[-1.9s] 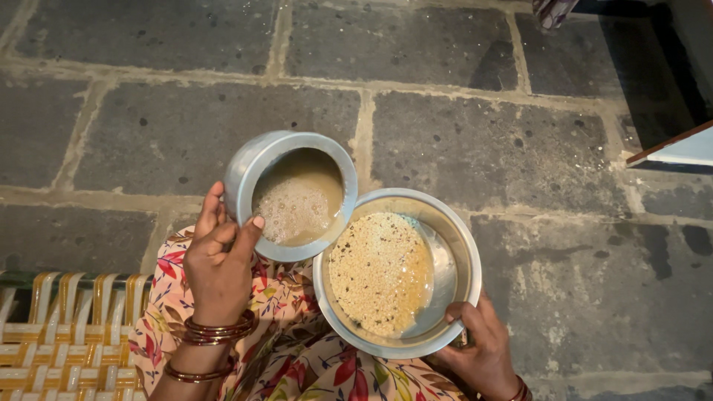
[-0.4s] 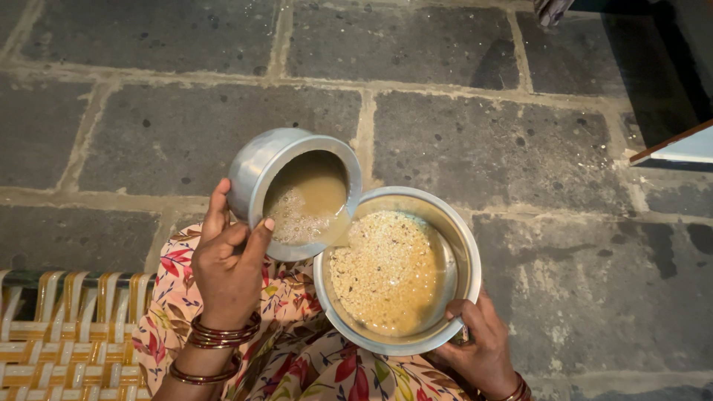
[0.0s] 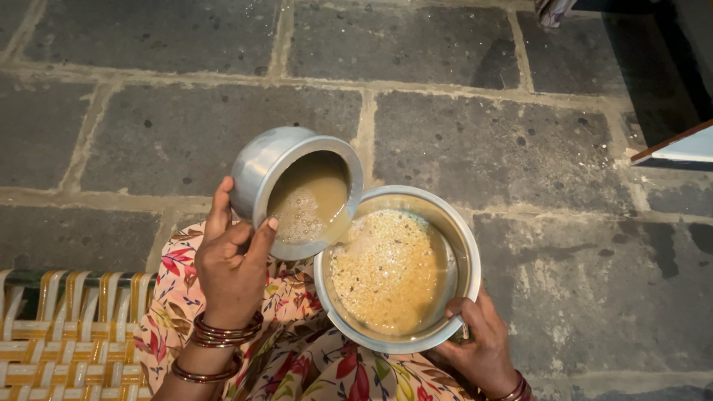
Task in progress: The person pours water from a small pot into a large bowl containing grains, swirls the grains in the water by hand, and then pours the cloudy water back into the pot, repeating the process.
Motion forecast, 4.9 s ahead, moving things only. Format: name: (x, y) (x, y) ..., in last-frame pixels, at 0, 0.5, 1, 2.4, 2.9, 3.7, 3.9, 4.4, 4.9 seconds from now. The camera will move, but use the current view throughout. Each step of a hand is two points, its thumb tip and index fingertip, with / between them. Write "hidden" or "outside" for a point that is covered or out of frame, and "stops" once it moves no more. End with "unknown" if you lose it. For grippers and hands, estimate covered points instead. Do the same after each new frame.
small metal pot: (299, 194) (301, 194) (302, 194) (280, 202) (262, 205) (250, 209) (253, 210) (273, 215) (302, 221)
large steel bowl of grains: (398, 270) (397, 269) (396, 269) (394, 266) (425, 274) (411, 270) (416, 247) (395, 260) (399, 252)
left hand: (271, 224)/(270, 223) (273, 227)/(264, 248) (279, 230)/(268, 244) (249, 225)/(253, 221) (233, 233)/(239, 229) (222, 241)/(228, 232) (225, 240)/(231, 233) (246, 241)/(247, 230) (281, 244)/(291, 249)
right hand: (423, 333)/(449, 310) (423, 331)/(447, 307) (423, 331)/(448, 308) (421, 330)/(445, 305) (452, 340)/(476, 321) (450, 330)/(468, 313) (454, 301)/(469, 290) (439, 314)/(455, 297) (440, 309)/(454, 287)

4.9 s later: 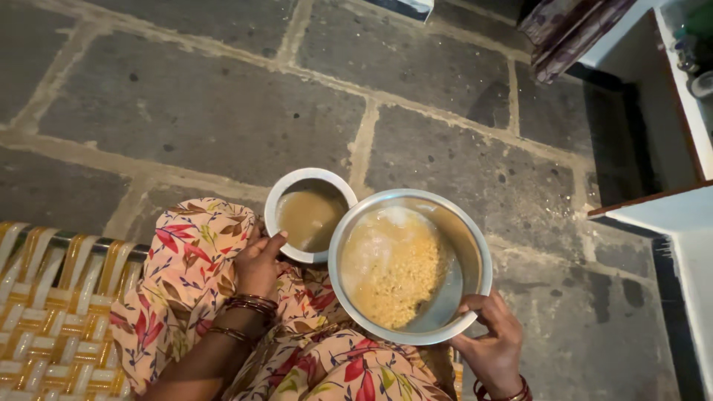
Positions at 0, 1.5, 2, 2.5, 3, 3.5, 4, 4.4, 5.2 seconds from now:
small metal pot: (308, 215) (318, 224) stops
large steel bowl of grains: (410, 266) (401, 269) (400, 264) (395, 264) stops
left hand: (281, 235)/(289, 242) (298, 241)/(302, 242) (304, 243)/(305, 244) (304, 244)/(306, 241) (305, 243)/(307, 243) stops
right hand: (442, 327)/(462, 309) (424, 329)/(451, 308) (427, 319)/(452, 298) (420, 322)/(445, 297) (417, 328)/(441, 299) (416, 332)/(438, 305) (424, 318)/(443, 292) (428, 318)/(443, 293) (420, 321)/(437, 291)

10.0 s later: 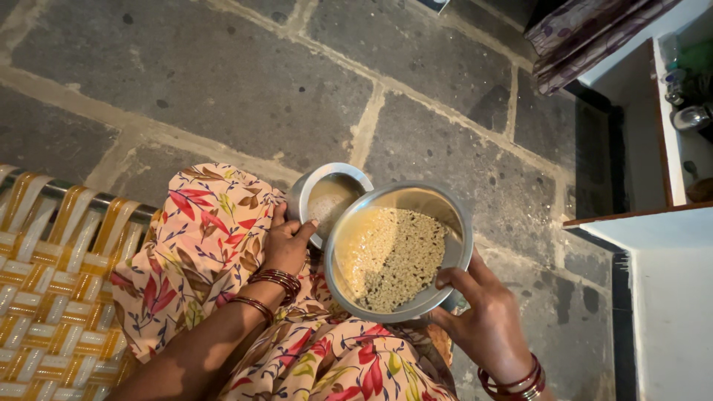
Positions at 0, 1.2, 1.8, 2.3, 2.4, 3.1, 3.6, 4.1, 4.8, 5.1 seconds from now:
right hand: (434, 310)/(443, 284) (433, 307)/(445, 282) (427, 312)/(438, 284) (418, 318)/(438, 286) (419, 316)/(437, 288) (424, 301)/(435, 284) stops

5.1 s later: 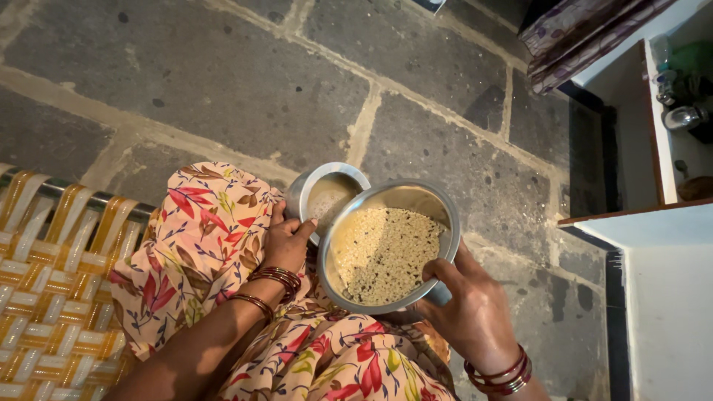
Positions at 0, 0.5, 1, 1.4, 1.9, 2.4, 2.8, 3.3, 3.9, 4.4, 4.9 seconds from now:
small metal pot: (324, 197) (334, 200) (339, 195) (335, 180) (63, 188) outside outside stops
large steel bowl of grains: (389, 247) (418, 263) (414, 271) (415, 278) (408, 272) (389, 264) (374, 259) (342, 237) (333, 248) stops
left hand: (314, 222)/(311, 227) (309, 219)/(305, 223) (290, 214)/(291, 222) (264, 197)/(255, 185) outside/(1, 232) outside outside (298, 254)/(295, 240) (278, 258)/(276, 213) (277, 252)/(273, 206) (282, 233)/(284, 215)
right hand: (420, 298)/(430, 277) (440, 331)/(466, 310) (436, 329)/(463, 319) (437, 336)/(463, 323) (430, 329)/(460, 315) (412, 324)/(439, 305) (394, 314)/(422, 297) (366, 295)/(387, 279) (384, 312)/(382, 288) (323, 218)/(303, 180) (330, 203)/(339, 189)

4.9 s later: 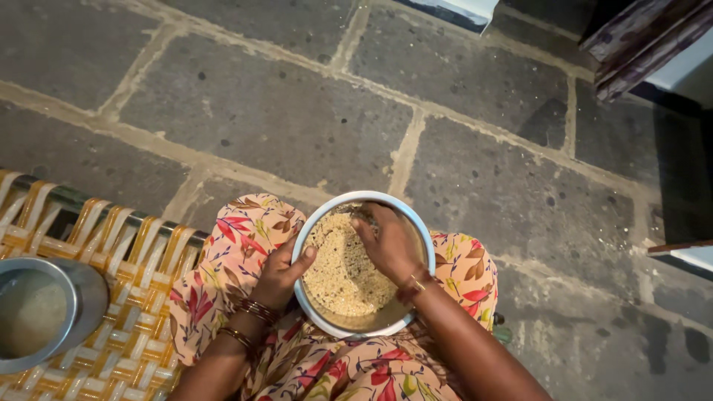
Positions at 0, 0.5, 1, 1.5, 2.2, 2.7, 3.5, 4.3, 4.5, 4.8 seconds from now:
large steel bowl of grains: (363, 265) (363, 261) (364, 263) (365, 263) (365, 263) (366, 259) (365, 257) (368, 241) stops
left hand: (312, 251)/(318, 234) (312, 247)/(320, 241) (316, 248)/(321, 234) (318, 249)/(319, 233) (318, 252)/(321, 235) (319, 249)/(321, 234) (318, 242)/(322, 228) (328, 210)/(335, 207) stops
right hand: (356, 221)/(365, 208) (368, 284)/(364, 285) (342, 299)/(319, 286) (405, 319)/(400, 311) (405, 268)/(398, 258) (389, 279)/(384, 273) (424, 231)/(424, 225) (421, 235)/(421, 220) stops

